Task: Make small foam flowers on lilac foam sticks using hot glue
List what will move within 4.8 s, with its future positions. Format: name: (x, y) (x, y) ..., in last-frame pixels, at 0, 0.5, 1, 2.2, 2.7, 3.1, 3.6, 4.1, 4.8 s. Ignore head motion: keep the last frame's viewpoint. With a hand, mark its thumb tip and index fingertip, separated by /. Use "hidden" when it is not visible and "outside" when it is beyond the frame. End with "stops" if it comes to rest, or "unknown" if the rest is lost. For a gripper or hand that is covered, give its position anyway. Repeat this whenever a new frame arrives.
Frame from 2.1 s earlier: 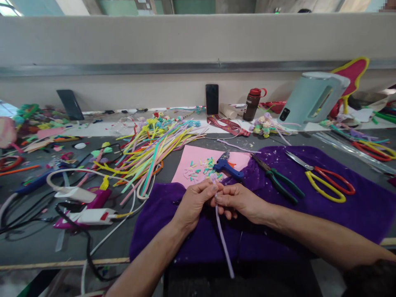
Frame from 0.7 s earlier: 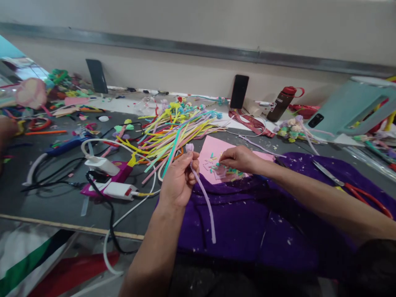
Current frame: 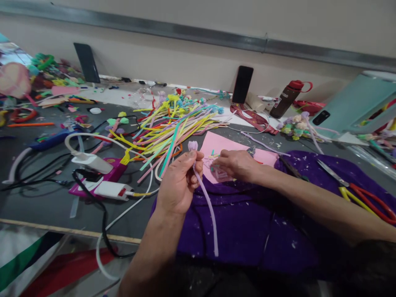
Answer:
left hand: (197, 153)/(203, 157) (200, 155)/(204, 159) (199, 155)/(204, 159) (203, 155)/(207, 158) (205, 154)/(208, 157) (205, 154)/(209, 158) (209, 155)/(212, 159) stops
right hand: (222, 167)/(216, 165) (221, 162)/(219, 162) (222, 160)/(223, 160) (242, 168)/(236, 166) (249, 162)/(245, 162) (249, 163)/(245, 163) (257, 172)/(253, 175) (257, 168)/(252, 170) (263, 165)/(261, 169)

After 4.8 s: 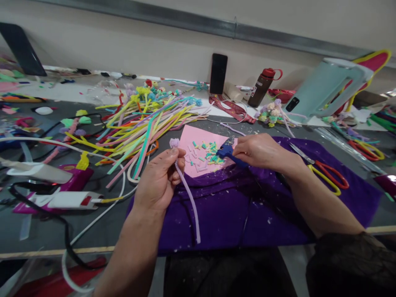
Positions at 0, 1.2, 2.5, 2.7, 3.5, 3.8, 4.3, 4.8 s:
lilac foam stick with flower head: (189, 192) (193, 201) (209, 206) (210, 206) (209, 210) (207, 209) (196, 213) (195, 211)
left hand: (179, 151)/(184, 154) (189, 156)/(193, 159) (208, 163)/(206, 175) (210, 164)/(207, 176) (212, 167)/(208, 178) (212, 169)/(208, 178) (212, 171)/(204, 178) (214, 173)/(206, 180)
right hand: (238, 154)/(237, 158) (219, 165)/(220, 168) (211, 168)/(213, 170) (213, 167)/(214, 169) (217, 170)/(217, 171) (217, 170)/(217, 172) (216, 174)/(217, 175) (215, 173)/(215, 174)

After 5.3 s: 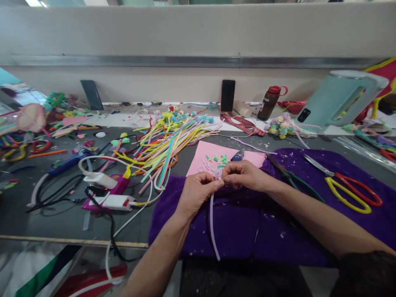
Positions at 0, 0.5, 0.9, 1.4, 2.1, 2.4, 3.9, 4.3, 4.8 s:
lilac foam stick with flower head: (211, 216) (210, 214) (218, 210) (221, 208) (221, 210) (219, 209) (219, 218) (220, 222) (225, 213)
blue hot glue gun: (238, 158) (238, 158) (238, 158) (238, 158) (238, 158) (238, 158) (268, 164) (265, 181) (266, 178)
left hand: (225, 182)/(217, 188) (223, 179)/(219, 188) (221, 176)/(221, 186) (221, 179)/(219, 183) (221, 176)/(219, 184) (220, 176)/(218, 185) (214, 176)/(213, 179) (218, 179)/(217, 184) (222, 177)/(219, 185)
right hand: (226, 182)/(226, 182) (225, 181)/(225, 182) (224, 177)/(224, 179) (224, 176)/(223, 178) (223, 178)/(222, 178) (252, 151)/(251, 155) (275, 184)/(253, 179) (272, 208)/(253, 198) (271, 199)/(255, 195)

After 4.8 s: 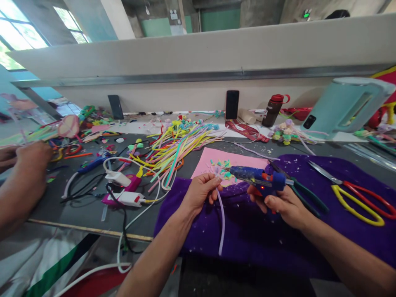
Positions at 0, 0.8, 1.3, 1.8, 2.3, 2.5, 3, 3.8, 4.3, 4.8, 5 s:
lilac foam stick with flower head: (223, 213) (217, 215) (217, 215) (215, 222) (219, 222) stops
blue hot glue gun: (260, 180) (256, 181) (255, 182) (261, 184) (260, 184) (259, 184) (257, 189) (257, 190) (257, 189) (258, 187) (260, 190)
right hand: (263, 200)/(251, 197) (257, 200)/(250, 201) (256, 200)/(250, 202) (264, 207)/(249, 198) (262, 205)/(251, 203) (261, 206)/(253, 205) (258, 212)/(256, 215) (257, 211)/(259, 215) (257, 209)/(260, 213) (258, 208)/(262, 214) (261, 210)/(261, 213)

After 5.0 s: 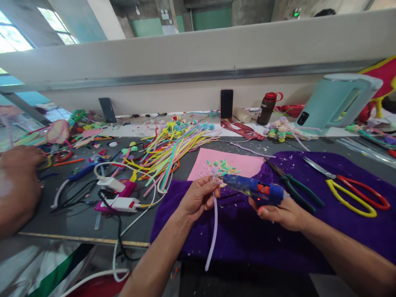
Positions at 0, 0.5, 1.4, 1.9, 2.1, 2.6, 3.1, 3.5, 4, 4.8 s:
lilac foam stick with flower head: (216, 221) (216, 219) (214, 223) (215, 223) (214, 224) (206, 223) (200, 218) stops
blue hot glue gun: (256, 189) (252, 173) (246, 174) (243, 175) (241, 176) (237, 178) stops
left hand: (218, 181)/(218, 188) (218, 180)/(217, 189) (218, 182)/(217, 190) (219, 182)/(219, 191) (220, 182)/(220, 192) (225, 190)/(229, 196) (227, 192)/(229, 200) (227, 193)/(229, 201) (227, 194)/(229, 201) (226, 191)/(230, 199)
right hand: (257, 210)/(258, 212) (252, 181)/(260, 176) (250, 180)/(258, 173) (225, 186)/(221, 186) (228, 184)/(226, 185) (236, 174)/(234, 175) (233, 183)/(231, 185) stops

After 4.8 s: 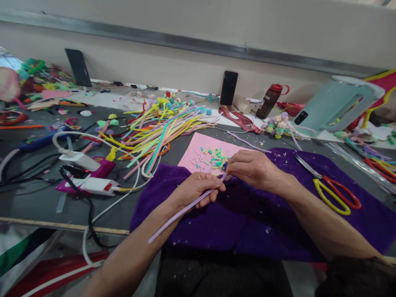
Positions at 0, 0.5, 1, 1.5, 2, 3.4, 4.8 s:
lilac foam stick with flower head: (191, 206) (189, 203) (189, 203) (188, 204) (188, 205) (214, 198) (215, 207)
left hand: (221, 182)/(225, 191) (218, 177)/(222, 184) (218, 175)/(222, 182) (218, 175)/(222, 184) (219, 176)/(223, 185) (214, 166)/(218, 165) (213, 169)/(214, 171)
right hand: (233, 172)/(229, 176) (236, 168)/(229, 167) (235, 163)/(227, 160) (231, 171)/(220, 164) (230, 173)/(219, 165) (214, 173)/(214, 179) (213, 181)/(213, 184)

